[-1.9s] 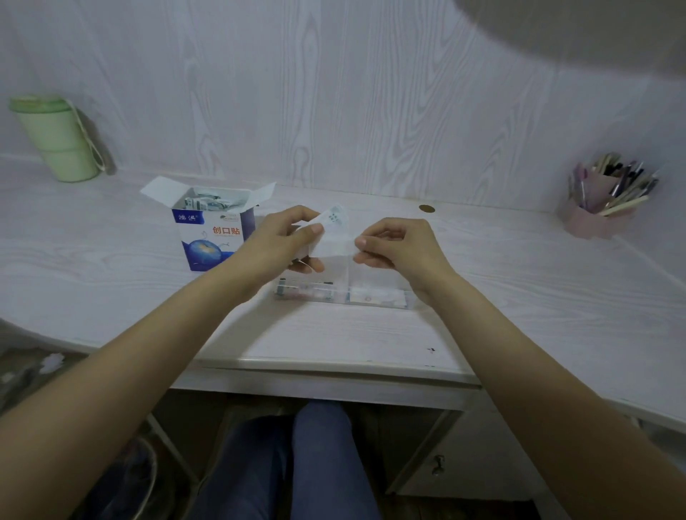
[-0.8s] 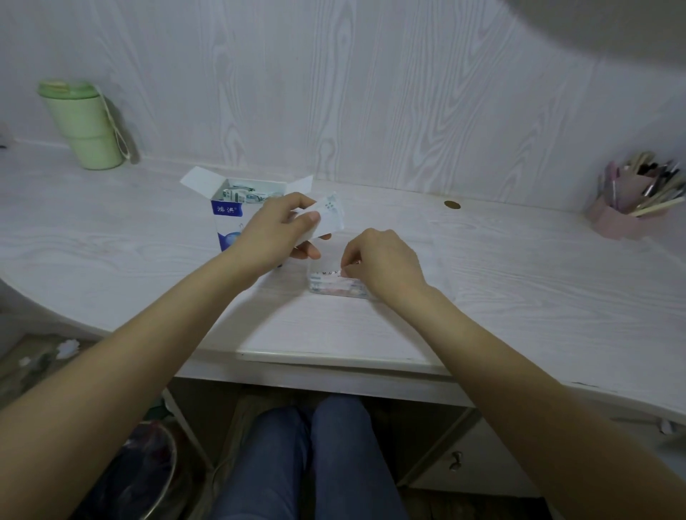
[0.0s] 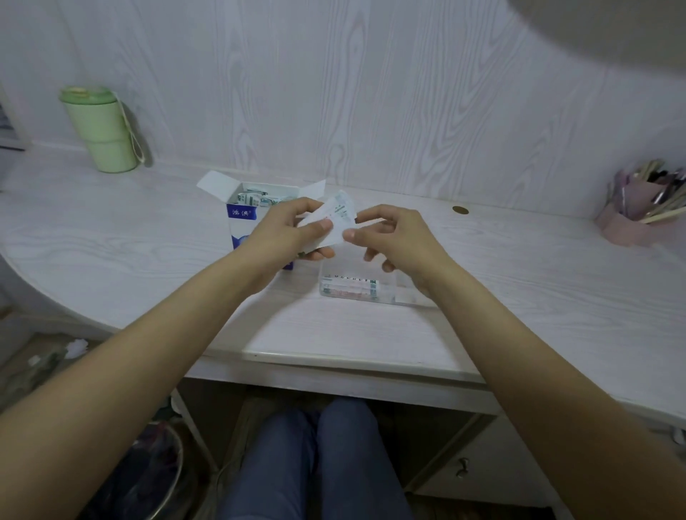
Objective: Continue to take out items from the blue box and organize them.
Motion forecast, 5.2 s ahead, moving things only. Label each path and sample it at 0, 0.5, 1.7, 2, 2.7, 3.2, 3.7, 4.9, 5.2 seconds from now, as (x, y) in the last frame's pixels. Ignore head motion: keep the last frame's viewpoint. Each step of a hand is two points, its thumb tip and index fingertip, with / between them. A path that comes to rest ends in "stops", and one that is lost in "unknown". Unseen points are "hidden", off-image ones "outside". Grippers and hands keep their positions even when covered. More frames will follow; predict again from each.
bunch of wrapped bandages: (330, 220) (330, 212) (321, 214) (322, 210) (336, 215) (316, 208) (321, 208) (332, 206) (328, 203)
green-printed wrapped bandage: hidden (337, 232) (347, 281) (347, 282) (351, 285) (351, 285) hidden hidden hidden
green-printed wrapped bandage: hidden hidden (328, 226) (328, 226) (343, 240) (351, 246) (350, 278) stops
left hand: (332, 219)/(336, 213) (329, 214)/(337, 209) (321, 217)/(328, 212) (321, 214)/(329, 208) (338, 219)/(340, 217) (321, 212)/(317, 209) (325, 212)/(322, 209) (351, 215)/(344, 201) (337, 219)/(335, 202)
right hand: (347, 236)/(352, 226) (362, 233)/(364, 232) (367, 264)/(347, 264) (364, 266)/(350, 267) (350, 236)/(360, 238) (366, 235)/(366, 235) (357, 266)/(363, 269) (354, 223)/(358, 218) (361, 222)/(363, 213)

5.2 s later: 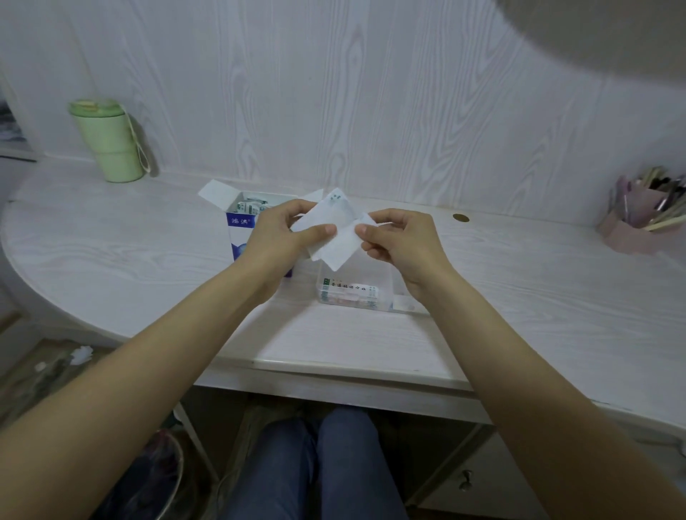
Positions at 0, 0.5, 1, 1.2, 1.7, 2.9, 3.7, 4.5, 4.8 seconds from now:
bunch of wrapped bandages: (325, 211) (309, 215) (310, 216) (310, 216) (311, 216) (335, 225) (321, 212) (384, 219) (389, 223)
green-printed wrapped bandage: (345, 242) (342, 246) (357, 263) (358, 268) (345, 286) (349, 290) stops
small white wrapped bandage: hidden hidden hidden hidden hidden (328, 245) (337, 248) (422, 279) (415, 298)
green-printed wrapped bandage: hidden hidden hidden hidden hidden hidden (329, 229) (392, 239) (398, 244)
left hand: (334, 227)/(332, 211) (313, 223)/(312, 214) (314, 225)/(313, 214) (314, 227)/(313, 216) (319, 226)/(318, 215) (340, 230)/(351, 222) (326, 230)/(328, 209) (385, 239)/(385, 222) (391, 244)/(393, 227)
right hand: (358, 230)/(360, 221) (366, 239)/(368, 236) (361, 265)/(364, 246) (364, 266)/(364, 256) (356, 278)/(347, 275) (351, 231)/(355, 232) (355, 240)/(356, 227) (446, 273)/(442, 268) (435, 284)/(423, 282)

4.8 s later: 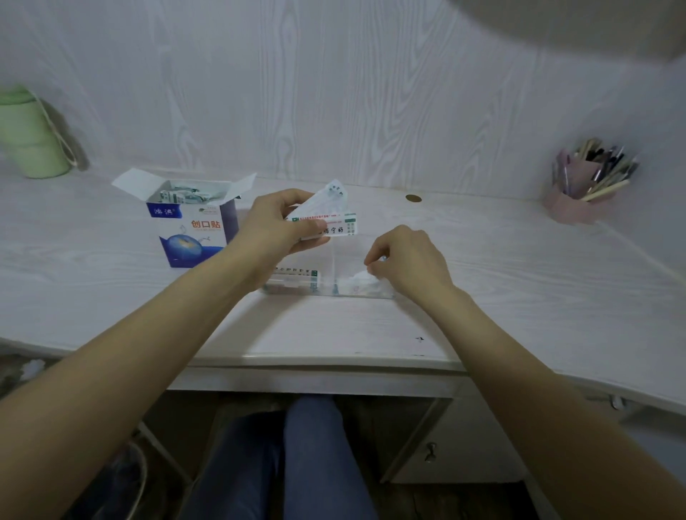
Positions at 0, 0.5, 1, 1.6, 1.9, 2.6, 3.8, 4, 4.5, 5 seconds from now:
bunch of wrapped bandages: (322, 205) (316, 203) (294, 205) (255, 199) (249, 198) (246, 198) (265, 210) (268, 203) (246, 218) (245, 209)
green-printed wrapped bandage: (327, 225) (321, 223) (300, 231) (298, 235) (287, 266) (288, 278) stops
pair of wrapped bandages: hidden hidden hidden hidden hidden hidden (264, 243) (273, 231) (269, 226) (292, 247)
left hand: (326, 226)/(326, 209) (321, 223)/(321, 205) (301, 230)/(299, 207) (251, 200)/(255, 189) (243, 200)/(249, 187) (245, 199)/(246, 183) (275, 219)/(274, 216) (266, 204)/(272, 210) (248, 216)/(254, 228) (237, 197)/(247, 211)
right hand: (378, 264)/(366, 264) (384, 273)/(367, 273) (312, 249)/(308, 211) (318, 235)/(316, 213) (309, 253)/(304, 248) (271, 222)/(265, 204) (278, 232)/(284, 210) (287, 224)/(295, 211) (295, 214)/(291, 221) (303, 245)/(298, 234)

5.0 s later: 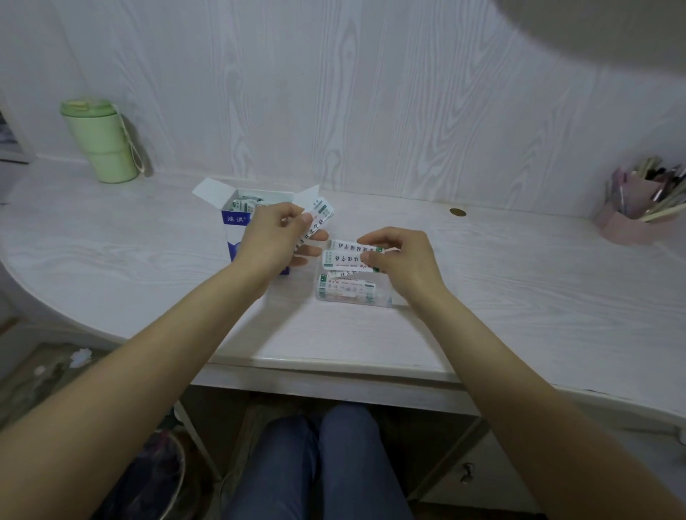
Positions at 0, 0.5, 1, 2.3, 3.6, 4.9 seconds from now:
bunch of wrapped bandages: (313, 220) (328, 239) (337, 248) (347, 254) (338, 249) (339, 261)
pair of wrapped bandages: (352, 257) (345, 277) (346, 278) (346, 279) (348, 284) (350, 284)
left hand: (306, 209)/(315, 222) (325, 230)/(324, 246) (333, 234)/(327, 243) (342, 241)/(334, 251) (342, 272)/(330, 264) (334, 274)/(332, 269)
right hand: (362, 256)/(359, 245) (361, 273)/(351, 270) (358, 276)/(354, 274) (349, 280)/(353, 278) (354, 276)/(357, 269) (354, 278)/(362, 276)

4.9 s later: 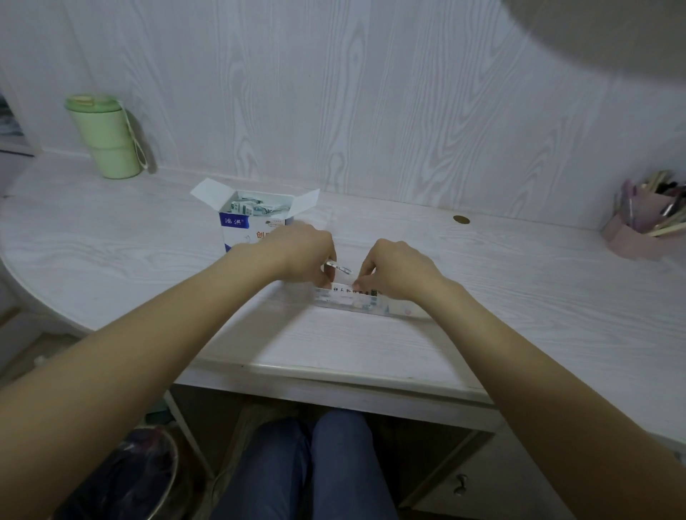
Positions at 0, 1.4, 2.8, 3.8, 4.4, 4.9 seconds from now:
bunch of wrapped bandages: (337, 267) (351, 253) (321, 226) (349, 245) (344, 283) (343, 286)
green-printed wrapped bandage: hidden (360, 254) (341, 291) (344, 295) hidden hidden
left hand: (331, 281)/(329, 275) (369, 270)/(351, 254) (308, 216)/(311, 218) (339, 245)/(343, 240) (334, 277)/(341, 265) (332, 276)/(335, 269)
right hand: (351, 285)/(360, 283) (353, 249)/(355, 246) (343, 281)/(355, 276) (364, 233)/(358, 242) (362, 280)/(355, 280) (357, 282)/(355, 277)

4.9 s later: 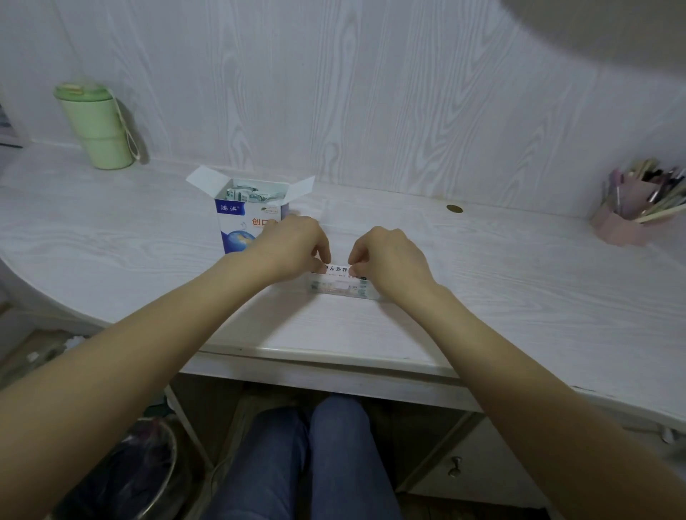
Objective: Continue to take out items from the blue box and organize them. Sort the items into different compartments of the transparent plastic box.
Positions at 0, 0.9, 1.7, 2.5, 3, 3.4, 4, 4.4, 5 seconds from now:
green-printed wrapped bandage: hidden hidden (255, 192) (263, 155) (357, 228) (339, 266) (339, 275) hidden hidden
green-printed wrapped bandage: hidden hidden hidden hidden (314, 217) (306, 213) (330, 235) (340, 270) (340, 276)
left hand: (328, 262)/(330, 256) (301, 202)/(301, 195) (235, 193)/(238, 193) (242, 147)/(247, 140) (308, 211)/(308, 208) (295, 204)/(296, 206) (323, 229)/(324, 226) (328, 257)/(331, 253) (334, 245)/(328, 242)
right hand: (352, 268)/(351, 263) (344, 208)/(340, 218) (274, 187)/(278, 189) (284, 167)/(283, 165) (371, 237)/(369, 231) (350, 257)/(349, 260) (357, 238)/(351, 227) (360, 265)/(357, 268) (357, 259)/(361, 264)

